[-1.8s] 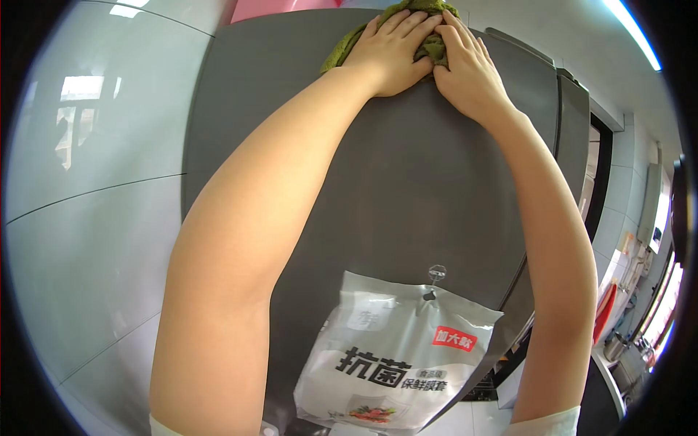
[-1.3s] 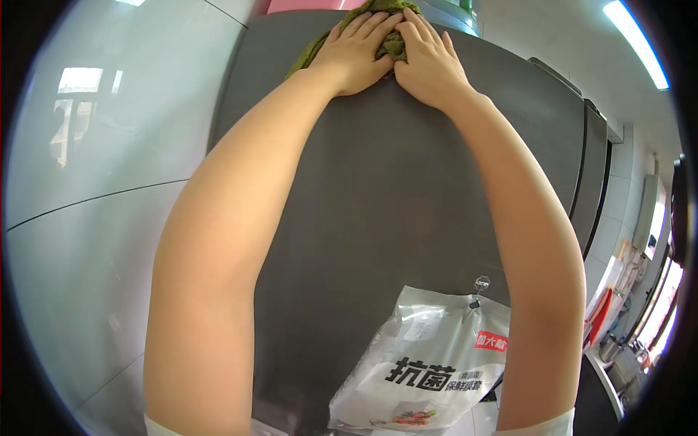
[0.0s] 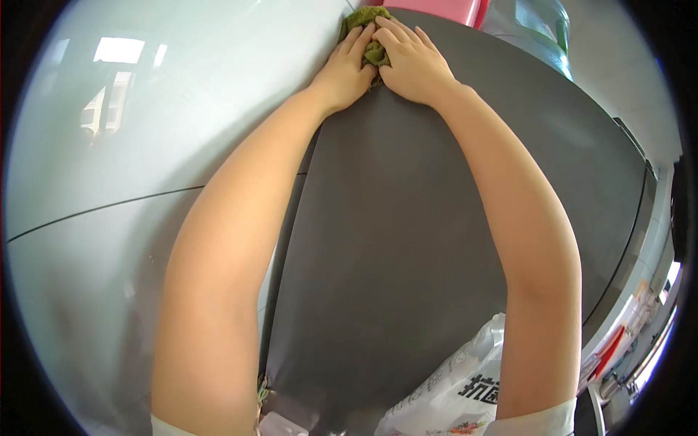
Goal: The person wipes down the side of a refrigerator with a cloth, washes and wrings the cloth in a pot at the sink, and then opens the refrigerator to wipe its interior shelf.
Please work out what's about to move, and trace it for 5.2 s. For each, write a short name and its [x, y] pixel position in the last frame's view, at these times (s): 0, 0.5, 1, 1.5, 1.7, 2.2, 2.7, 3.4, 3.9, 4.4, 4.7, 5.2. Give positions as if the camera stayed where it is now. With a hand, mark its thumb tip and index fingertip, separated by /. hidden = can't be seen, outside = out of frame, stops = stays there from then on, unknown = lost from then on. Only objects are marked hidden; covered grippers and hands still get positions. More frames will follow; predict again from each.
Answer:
olive green cloth: [371, 36] [328, 167] [394, 247] [475, 212] [491, 110] [497, 119] [473, 262] [513, 260] [550, 263] [580, 284] [588, 297] [583, 306]
left hand: [371, 67]/[368, 25] [324, 207]/[330, 159] [381, 243]/[379, 213] [498, 175]/[487, 165] [497, 94]/[484, 72] [495, 169]/[490, 133] [450, 304]/[470, 280] [487, 292]/[508, 261] [530, 276]/[542, 247] [564, 291]/[578, 268] [573, 302]/[588, 282] [561, 327]/[580, 308]
right hand: [386, 61]/[380, 32] [362, 191]/[346, 175] [445, 202]/[447, 170] [516, 209]/[529, 167] [534, 127]/[529, 107] [504, 152]/[507, 126] [493, 288]/[489, 278] [531, 268]/[524, 256] [566, 269]/[560, 242] [594, 288]/[588, 266] [586, 314]/[598, 278] [584, 312]/[596, 289]

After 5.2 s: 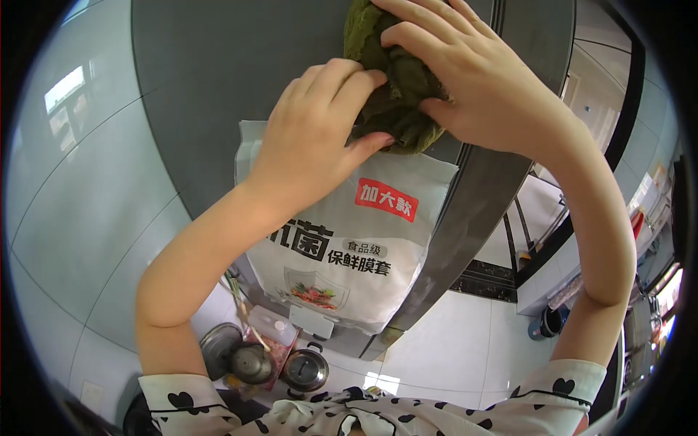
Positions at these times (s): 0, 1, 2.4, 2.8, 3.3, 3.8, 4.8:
olive green cloth: [398, 78] [481, 110] [452, 154] [430, 197] [417, 230] [407, 266] [382, 317]
left hand: [374, 129]/[380, 81] [435, 161]/[461, 126] [438, 222]/[426, 216] [398, 266]/[393, 250] [376, 293]/[374, 291] [382, 315]/[379, 305] [377, 344]/[376, 336]
right hand: [431, 97]/[400, 37] [472, 176]/[483, 118] [447, 209]/[451, 177] [426, 244]/[424, 223] [413, 271]/[403, 252] [401, 298]/[395, 278] [393, 335]/[383, 326]

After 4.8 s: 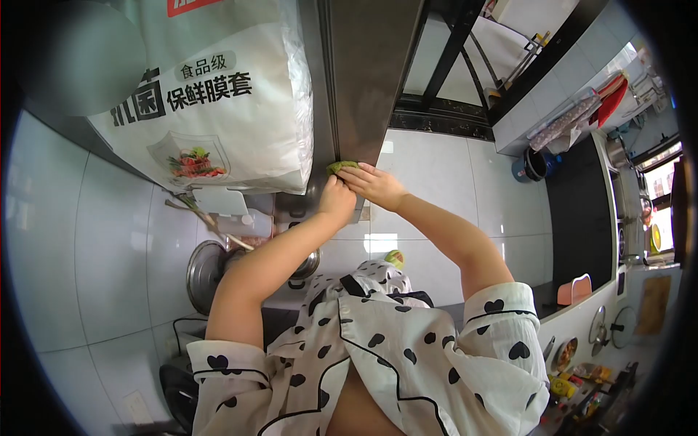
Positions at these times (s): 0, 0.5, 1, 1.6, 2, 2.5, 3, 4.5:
olive green cloth: [342, 169] [385, 206] [478, 184] [560, 189] [588, 169] [610, 192] [619, 187] [597, 201]
left hand: [347, 202]/[344, 193] [375, 217]/[374, 198] [472, 172]/[466, 160] [559, 179]/[555, 176] [587, 162]/[586, 160] [611, 187]/[610, 187] [617, 183]/[617, 182] [599, 197]/[599, 195]
right hand: [362, 187]/[346, 179] [392, 212]/[388, 195] [488, 192]/[486, 176] [567, 197]/[564, 187] [593, 175]/[590, 172] [613, 197]/[611, 196] [624, 188]/[620, 189] [599, 205]/[595, 212]

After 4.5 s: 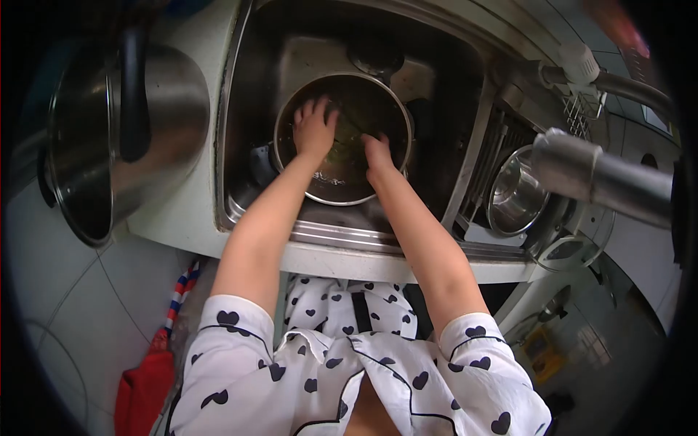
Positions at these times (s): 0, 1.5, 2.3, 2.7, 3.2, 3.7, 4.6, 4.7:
olive green cloth: [346, 133] [355, 148] [350, 133] [368, 138] [348, 136] stops
left hand: [338, 121]/[330, 100] [330, 156]/[347, 126] [346, 119]/[338, 97] [385, 161]/[380, 146] [341, 135]/[338, 117] [355, 126]/[345, 114] [345, 134]/[341, 111] [347, 126]/[338, 103]
right hand: [363, 134]/[377, 132] [368, 146]/[364, 138] [360, 137]/[385, 129] [366, 112]/[350, 117] [362, 142]/[375, 138] [368, 115]/[362, 120] [360, 148]/[377, 137] [362, 146]/[380, 136]

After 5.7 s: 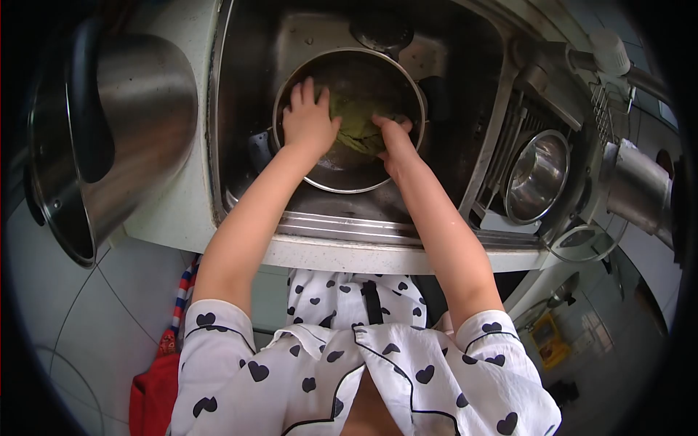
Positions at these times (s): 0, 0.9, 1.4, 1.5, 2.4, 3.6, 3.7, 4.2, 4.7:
olive green cloth: [354, 122] [372, 118] [353, 110] [356, 111] [357, 123] [361, 129] [354, 115] [360, 118] [366, 147]
left hand: [338, 115]/[330, 90] [410, 153]/[398, 149] [354, 127]/[353, 97] [347, 118]/[343, 87] [340, 110]/[326, 95] [355, 101]/[344, 98] [338, 97]/[327, 77] [348, 102]/[336, 70] [378, 172]/[371, 159]
right hand: [373, 115]/[396, 116] [368, 86]/[353, 98] [364, 121]/[392, 98] [365, 124]/[389, 101] [377, 115]/[390, 110] [385, 101]/[368, 110] [378, 112]/[390, 107] [369, 121]/[393, 102] [372, 125]/[358, 128]

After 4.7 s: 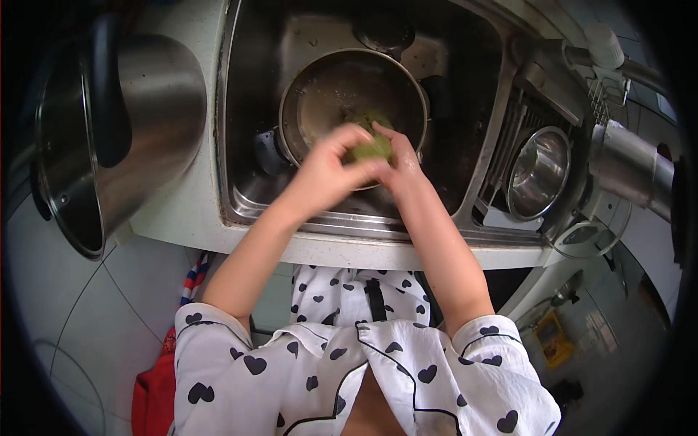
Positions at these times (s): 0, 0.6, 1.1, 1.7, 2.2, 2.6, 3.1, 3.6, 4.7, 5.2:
olive green cloth: [370, 144] [377, 154] [389, 165] [367, 143] [407, 125] [436, 123] [435, 212] [435, 223] [450, 243] [478, 249]
left hand: [382, 166]/[376, 155] [396, 166]/[389, 144] [412, 159]/[392, 161] [352, 139]/[358, 116] [340, 199]/[355, 186] [383, 151]/[365, 80] [432, 253]/[421, 214] [343, 144]/[377, 138] [267, 233]/[275, 110] [269, 223]/[259, 158]
right hand: [376, 123]/[362, 127] [386, 111]/[358, 118] [386, 108]/[360, 114] [394, 123]/[378, 117] [434, 121]/[402, 104] [454, 209]/[445, 132] [535, 201]/[450, 148] [534, 264]/[497, 218] [534, 244]/[585, 192] [567, 244]/[578, 225]

